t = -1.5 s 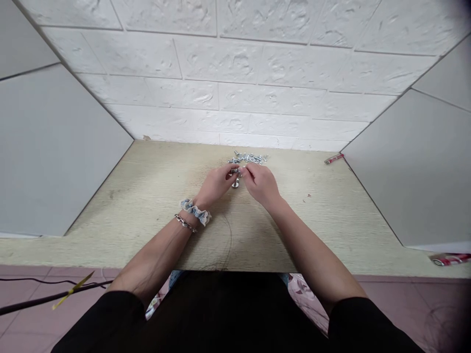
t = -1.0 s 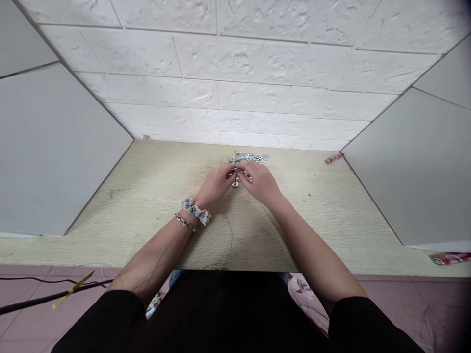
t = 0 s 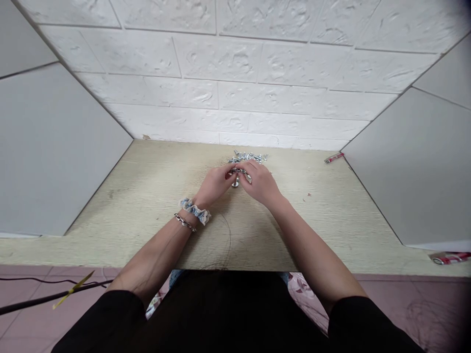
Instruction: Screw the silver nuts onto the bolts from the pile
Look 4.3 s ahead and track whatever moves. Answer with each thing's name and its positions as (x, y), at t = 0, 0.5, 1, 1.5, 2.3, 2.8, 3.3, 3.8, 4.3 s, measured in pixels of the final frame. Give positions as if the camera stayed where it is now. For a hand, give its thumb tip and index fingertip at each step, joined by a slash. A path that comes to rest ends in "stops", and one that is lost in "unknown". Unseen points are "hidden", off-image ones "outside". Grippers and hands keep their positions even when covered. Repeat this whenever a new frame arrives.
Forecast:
left hand: (235, 174)/(241, 167) (237, 174)/(240, 167) (236, 175)/(242, 169) (238, 176)/(244, 170) (237, 180)/(243, 177) (236, 179)/(243, 176) (234, 176)/(240, 170) stops
right hand: (241, 174)/(234, 170) (240, 171)/(240, 178) (240, 174)/(234, 171) (238, 172)/(238, 176) (237, 176)/(237, 178) (236, 176)/(236, 177) (239, 175)/(234, 172) (237, 173)/(239, 181) (239, 174)/(235, 169)

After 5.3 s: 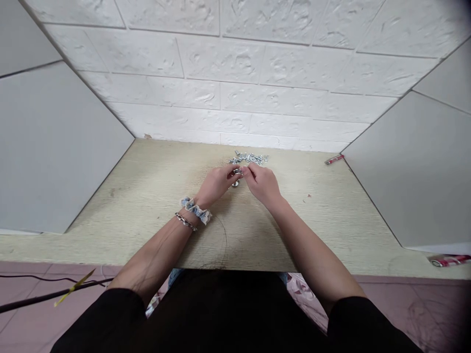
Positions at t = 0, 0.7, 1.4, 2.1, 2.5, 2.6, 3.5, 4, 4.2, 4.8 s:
right hand: (241, 168)/(244, 177) (241, 172)/(238, 170) (239, 173)/(243, 178) (241, 175)/(243, 180) (240, 172)/(242, 180) (240, 173)/(242, 181) (240, 176)/(243, 182) (240, 176)/(241, 178) (241, 175)/(238, 169) (239, 174)/(239, 177)

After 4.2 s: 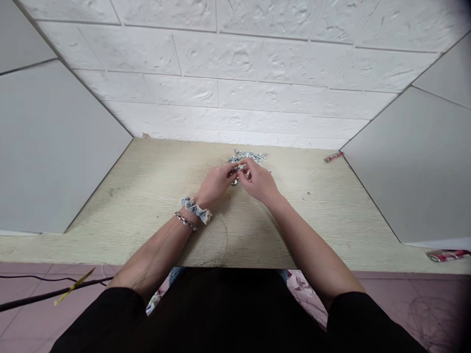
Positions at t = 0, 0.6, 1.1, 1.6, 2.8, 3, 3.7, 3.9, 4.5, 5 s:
left hand: (237, 174)/(242, 166) (236, 175)/(242, 170) (238, 173)/(242, 170) (236, 174)/(242, 168) (240, 176)/(245, 171) (239, 174)/(242, 169) (240, 176)/(245, 171) (242, 176)/(243, 175) (238, 176)/(245, 167) (241, 177)/(244, 170)
right hand: (240, 173)/(237, 168) (238, 173)/(238, 175) (239, 170)/(242, 175) (239, 172)/(236, 171) (238, 170)/(240, 176) (238, 170)/(241, 178) (238, 170)/(242, 178) (239, 168)/(245, 181) (241, 174)/(236, 172) (239, 170)/(238, 174)

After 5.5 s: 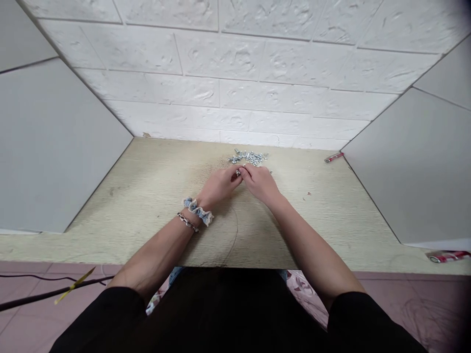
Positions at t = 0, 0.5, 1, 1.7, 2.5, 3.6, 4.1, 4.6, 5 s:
right hand: (240, 169)/(240, 176) (241, 170)/(238, 172) (243, 169)/(235, 164) (240, 170)/(233, 167) (241, 166)/(242, 177) (241, 170)/(239, 170) (241, 168)/(244, 176) stops

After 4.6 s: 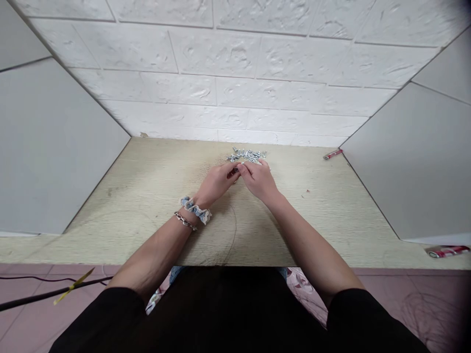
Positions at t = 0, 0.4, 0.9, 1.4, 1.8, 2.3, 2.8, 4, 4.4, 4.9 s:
left hand: (240, 172)/(243, 168) (240, 174)/(241, 177) (239, 175)/(242, 174) (237, 179)/(239, 181) (238, 178)/(242, 176) (236, 173)/(241, 166) stops
right hand: (239, 165)/(242, 177) (238, 167)/(241, 177) (237, 171)/(239, 177) (237, 173)/(238, 180) (238, 173)/(239, 178) (239, 172)/(234, 169) (238, 170)/(239, 175) (239, 172)/(235, 169) (238, 169)/(238, 175) (238, 168)/(239, 177)

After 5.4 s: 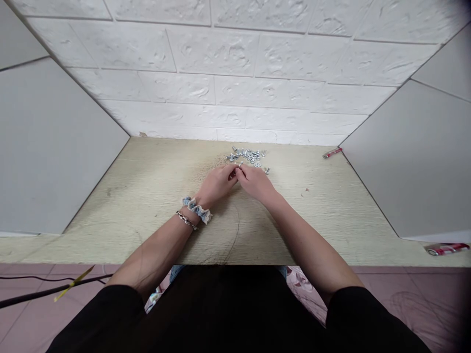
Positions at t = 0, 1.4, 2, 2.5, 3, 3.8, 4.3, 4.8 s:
left hand: (237, 175)/(241, 169) (236, 171)/(235, 167) (246, 175)/(244, 177) (229, 155)/(235, 164) (235, 156)/(237, 165) (241, 163)/(243, 168) (240, 161)/(241, 166) (230, 155)/(231, 161)
right hand: (236, 169)/(237, 177) (237, 168)/(233, 171) (237, 164)/(242, 178) (235, 167)/(229, 161) (235, 169)/(227, 163) (238, 169)/(237, 166) (234, 172)/(229, 154) (237, 166)/(232, 160)

